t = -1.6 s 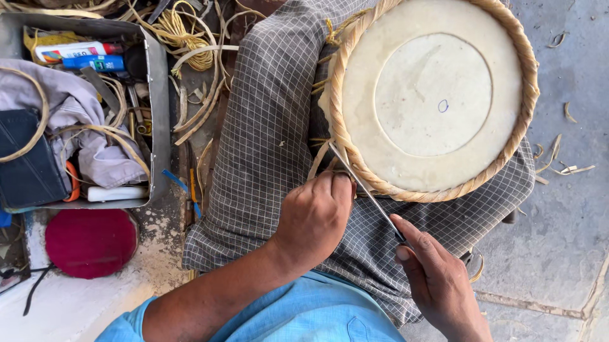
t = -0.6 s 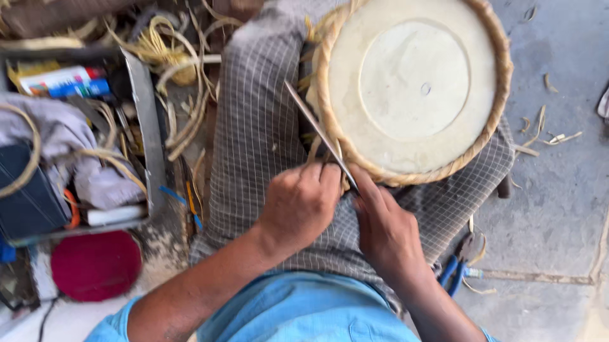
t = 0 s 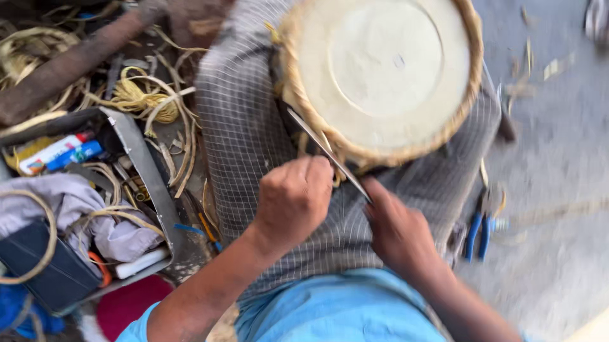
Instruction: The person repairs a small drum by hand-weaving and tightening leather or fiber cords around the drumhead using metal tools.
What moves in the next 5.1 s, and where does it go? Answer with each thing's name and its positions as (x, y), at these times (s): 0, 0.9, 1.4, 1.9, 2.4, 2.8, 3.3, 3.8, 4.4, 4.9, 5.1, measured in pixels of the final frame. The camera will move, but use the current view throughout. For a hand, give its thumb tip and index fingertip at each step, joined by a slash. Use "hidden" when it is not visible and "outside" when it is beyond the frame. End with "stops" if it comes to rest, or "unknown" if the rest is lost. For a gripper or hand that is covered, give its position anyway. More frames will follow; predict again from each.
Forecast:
small drum with braided rim: (381, 68) (387, 81) (384, 76) (381, 76) (375, 85) (378, 89) stops
long knife: (337, 162) (333, 170) (343, 180) (321, 127) (324, 156) (343, 185) (343, 168) (329, 152) (365, 192) (373, 200) (361, 183)
rawhide lacing strip: (304, 144) (310, 149) (308, 146) (305, 142) (306, 150) (310, 148) (323, 166) (314, 151) (346, 185) (339, 177) (341, 181)
left hand: (328, 170)/(320, 179) (324, 166)/(316, 173) (321, 165)/(316, 173) (319, 162)/(316, 170) (314, 159)/(319, 173) (307, 154)/(311, 175) (314, 170)/(321, 183) (310, 162)/(318, 179) (348, 191)/(345, 196) (345, 187)/(343, 194) (344, 187)/(343, 196)
right hand: (368, 214)/(368, 189) (349, 209)/(357, 197) (351, 210)/(360, 206) (346, 197)/(356, 185) (341, 201)/(352, 191) (344, 203)/(356, 194) (346, 208)/(347, 199) (342, 196)/(357, 193) (385, 229)/(390, 220) (383, 231)/(389, 225) (374, 228)/(383, 222)

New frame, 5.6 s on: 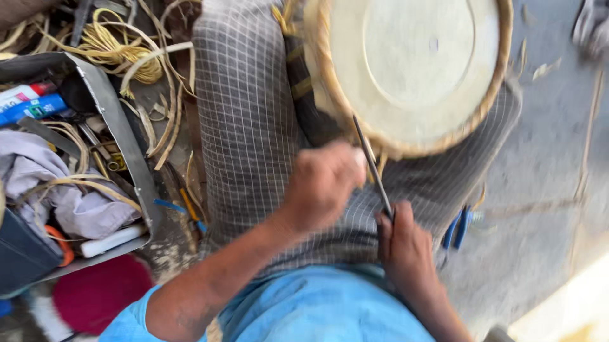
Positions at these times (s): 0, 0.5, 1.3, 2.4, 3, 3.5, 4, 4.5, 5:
small drum with braided rim: (411, 57) (416, 52) (406, 45) (417, 20) (418, 19) (417, 14) (415, 13) (436, 4) (458, 4)
long knife: (378, 179) (369, 162) (526, 163) (391, 152) (398, 137) (388, 139) (401, 120) (436, 44) (409, 123)
rawhide lacing strip: (362, 152) (355, 140) hidden (448, 94) (426, 94) (422, 101) (427, 86) (455, 76) (460, 73)
left hand: (360, 152)/(353, 172) (352, 151)/(348, 169) (337, 121)/(339, 108) (436, 107)/(452, 71) (432, 116)/(447, 66) (445, 129)/(434, 76) (454, 110)/(426, 67) (483, 84)/(438, 70) (497, 87)/(442, 73)
right hand: (376, 205)/(386, 200) (370, 196)/(381, 195) (480, 213)/(454, 207) (403, 194)/(417, 174) (395, 196)/(407, 163) (381, 194)/(399, 161) (390, 186)/(420, 148) (414, 131)/(449, 90) (397, 182)/(424, 151)

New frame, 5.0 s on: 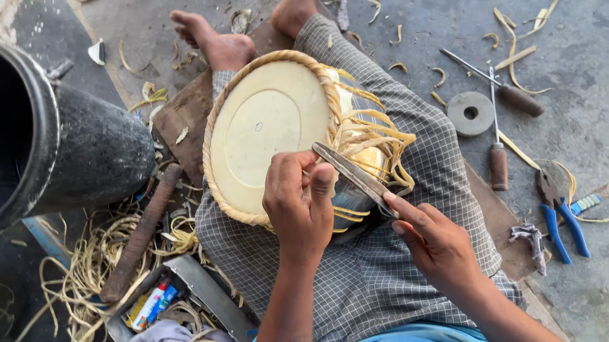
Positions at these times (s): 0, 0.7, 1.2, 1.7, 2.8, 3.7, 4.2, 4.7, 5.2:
small drum with braided rim: (283, 139) (291, 129) (286, 132) (281, 144) (282, 139) (287, 154) (280, 147) (282, 147) (279, 151)
long knife: (364, 182) (362, 139) (373, 183) (358, 180) (498, 135) hidden hidden hidden hidden
wooden-handled awl with eye: (497, 141) (497, 141) (497, 141) (497, 141) (497, 141) (497, 141) (495, 143) (413, 255) (406, 242)
rawhide lacing strip: (312, 171) (336, 141) (327, 166) (322, 174) (320, 172) hidden hidden hidden hidden
left hand: (330, 169)/(316, 168) (369, 148)/(330, 152) (341, 172)/(324, 163) (350, 169)/(314, 175) (320, 175)/(287, 194) (313, 234)/(294, 225) (305, 224)/(296, 209) (298, 205)/(289, 191) (296, 203)/(292, 190)
right hand: (395, 229)/(389, 195) (396, 158)/(390, 122) (409, 227)/(401, 195) (396, 224)/(387, 190) (492, 198)/(500, 171) (393, 306)/(375, 259) (487, 177)/(499, 171) (446, 300)/(438, 257) (432, 277)/(425, 239)

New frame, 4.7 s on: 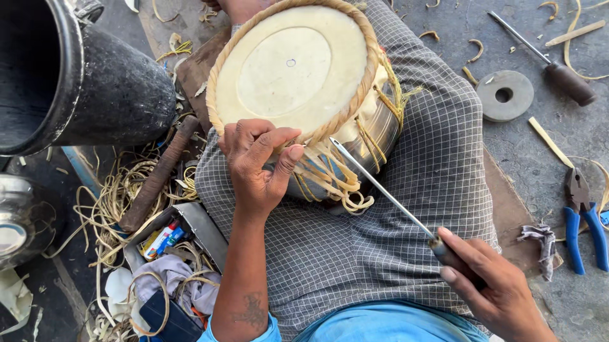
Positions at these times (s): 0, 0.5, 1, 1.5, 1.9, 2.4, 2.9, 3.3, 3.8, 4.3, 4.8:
small drum with braided rim: (295, 85) (290, 88) (271, 77) (241, 73) (254, 84) (212, 94) (212, 94) (244, 84) (253, 76) (267, 78) (276, 73)
wooden-handled awl with eye: (419, 225) (414, 212) (420, 204) (373, 195) (385, 196) (385, 196) (385, 196) (381, 184) (375, 186) (361, 201) (361, 201)
rawhide lacing strip: hidden hidden hidden hidden (368, 189) (424, 147) (343, 141) (337, 129) (338, 137) (351, 127) (333, 154)
left hand: (303, 148)/(297, 135) (302, 145)/(299, 133) (295, 144)/(292, 132) (289, 157)/(289, 132) (302, 174)/(304, 170) (369, 201)/(367, 170) (292, 132)/(291, 124) (298, 127)/(294, 127) (302, 125)/(299, 126) (309, 128)/(301, 128) (275, 189)/(264, 182)
right hand: (447, 274)/(446, 231) (436, 251)/(435, 211) (444, 231)/(436, 202) (374, 211)/(372, 193) (349, 217)/(350, 218) (397, 182)/(398, 169) (404, 149)/(411, 153) (386, 211)/(384, 200) (377, 209)/(373, 199) (318, 123)/(311, 113) (330, 113)/(327, 106)

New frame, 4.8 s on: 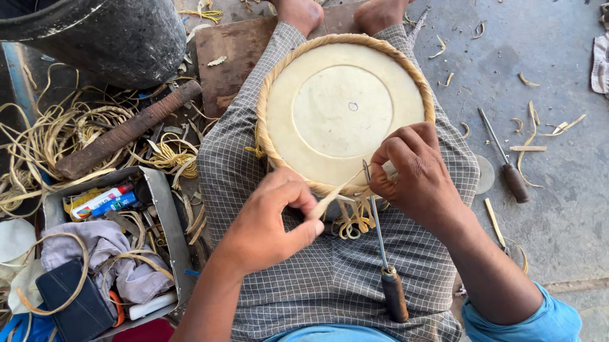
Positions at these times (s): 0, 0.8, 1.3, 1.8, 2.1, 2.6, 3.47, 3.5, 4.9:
small drum with braided rim: (344, 116) (339, 116) (343, 110) (352, 99) (336, 138) (345, 96) (344, 115) (345, 116) (339, 113)
wooden-handled awl with eye: (383, 253) (383, 253) (375, 232) (412, 220) (536, 286) (468, 227) (490, 227) stops
blue-handled pliers: (524, 293) (524, 293) (524, 293) (524, 293) (524, 293) (524, 293) (395, 274) (382, 271) (354, 240)
rawhide lacing strip: (333, 195) (345, 153) (352, 143) (366, 162) (358, 209) (358, 209) (358, 209) (358, 209) (351, 203)
left hand: (319, 221)/(309, 210) (340, 166)/(339, 164) (344, 134)/(334, 137) (378, 151)/(343, 151) (354, 212)/(344, 199) (358, 173)/(347, 178) (329, 211)/(329, 182) (330, 211)/(329, 182) (325, 171)/(323, 159)
right hand: (377, 169)/(381, 163) (371, 164)/(374, 159) (375, 260)/(371, 264) (413, 249)/(410, 245) (549, 245)/(533, 244) (479, 242)/(481, 233) (401, 306)/(389, 273) (390, 306)/(376, 272) (366, 274)/(353, 256)

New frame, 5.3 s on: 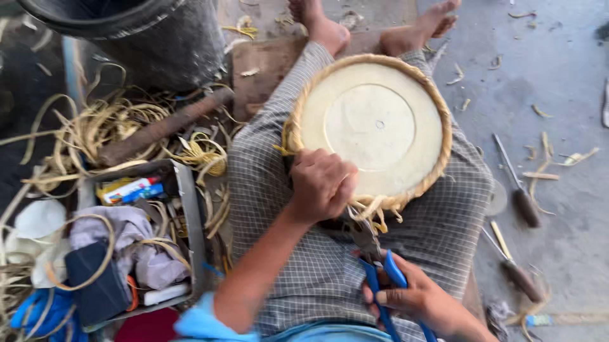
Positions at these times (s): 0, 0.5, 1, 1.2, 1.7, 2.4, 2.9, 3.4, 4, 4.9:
small drum with braided rim: (370, 131) (369, 119) (367, 121) (368, 121) (367, 123) (363, 126) (362, 126) (361, 114) (379, 121) (380, 114)
wooden-handled awl with eye: (506, 260) (506, 260) (506, 260) (506, 260) (506, 260) (506, 260) (506, 260) (506, 260) (492, 260) (434, 266)
blue-handled pliers: (378, 266) (427, 271) (430, 242) (422, 241) (422, 246) (431, 277) (429, 288) (461, 288) (482, 294) (482, 294)
rawhide lacing strip: (369, 209) (399, 202) (399, 202) (391, 201) (392, 201) (393, 213) (395, 220) (431, 215) (431, 215) hidden
left hand: (359, 180)/(355, 171) (352, 202)/(364, 187) (362, 206)/(364, 187) (363, 208)/(361, 190) (361, 213)/(362, 193) (358, 215)/(357, 194) (363, 214)/(361, 167) (360, 201)/(361, 186) (362, 188)/(375, 178) (385, 174)/(400, 155)
right hand: (381, 293)/(360, 252) (414, 303)/(409, 265) (427, 271)/(425, 217) (417, 271)/(418, 221) (407, 272)/(411, 222) (420, 300)/(411, 256) (423, 317)/(416, 269) (449, 309)/(449, 274) (493, 286)/(504, 273) (437, 304)/(439, 271)

